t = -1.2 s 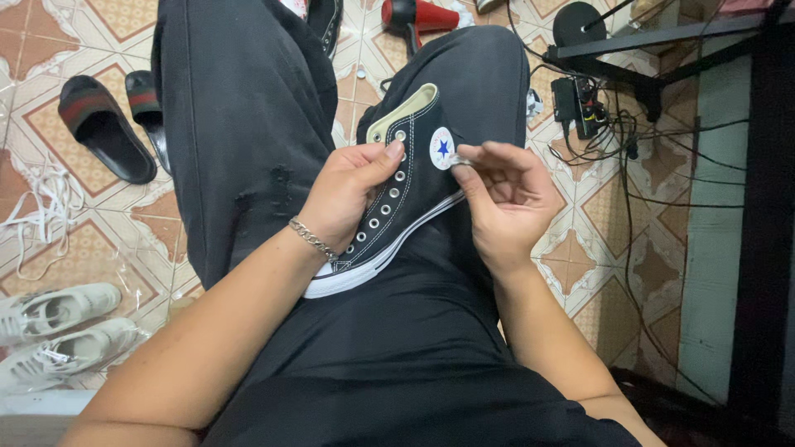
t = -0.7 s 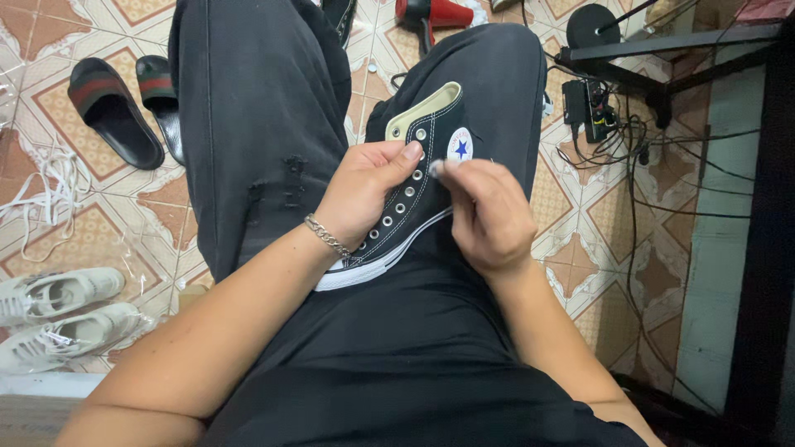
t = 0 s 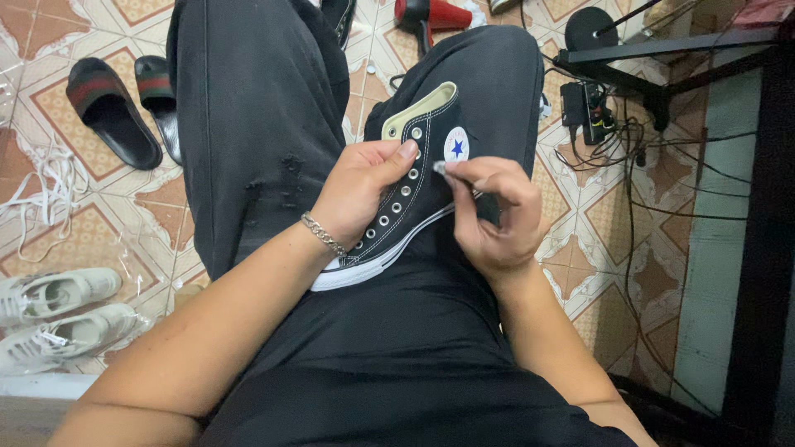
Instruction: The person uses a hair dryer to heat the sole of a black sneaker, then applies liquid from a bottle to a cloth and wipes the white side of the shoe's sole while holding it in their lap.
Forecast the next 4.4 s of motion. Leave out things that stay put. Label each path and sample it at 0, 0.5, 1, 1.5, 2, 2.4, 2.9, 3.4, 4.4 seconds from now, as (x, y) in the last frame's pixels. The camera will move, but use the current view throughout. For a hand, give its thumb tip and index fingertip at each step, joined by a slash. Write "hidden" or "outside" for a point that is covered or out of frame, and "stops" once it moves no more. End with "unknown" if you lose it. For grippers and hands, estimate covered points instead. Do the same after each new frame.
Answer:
black high-top sneaker: (416, 190) (418, 193) (411, 185) (409, 188) (413, 189) (410, 187) (413, 184) (363, 127) (144, 8)
small white cloth wad: (441, 168) (439, 161) (481, 174) (477, 161) (436, 156) (435, 194) (444, 191) (466, 173) (510, 145)
left hand: (404, 151)/(417, 163) (408, 150)/(421, 162) (408, 140)/(424, 154) (403, 142)/(416, 156) (405, 140)/(416, 157) (402, 138)/(411, 153) (398, 137)/(406, 154) (318, 69)/(321, 83) outside
right hand: (443, 170)/(465, 186) (442, 164)/(459, 181) (492, 176)/(525, 159) (485, 167)/(509, 153) (444, 160)/(453, 151) (436, 186)/(444, 187) (442, 182)/(453, 186) (471, 168)/(476, 168) (515, 145)/(509, 145)

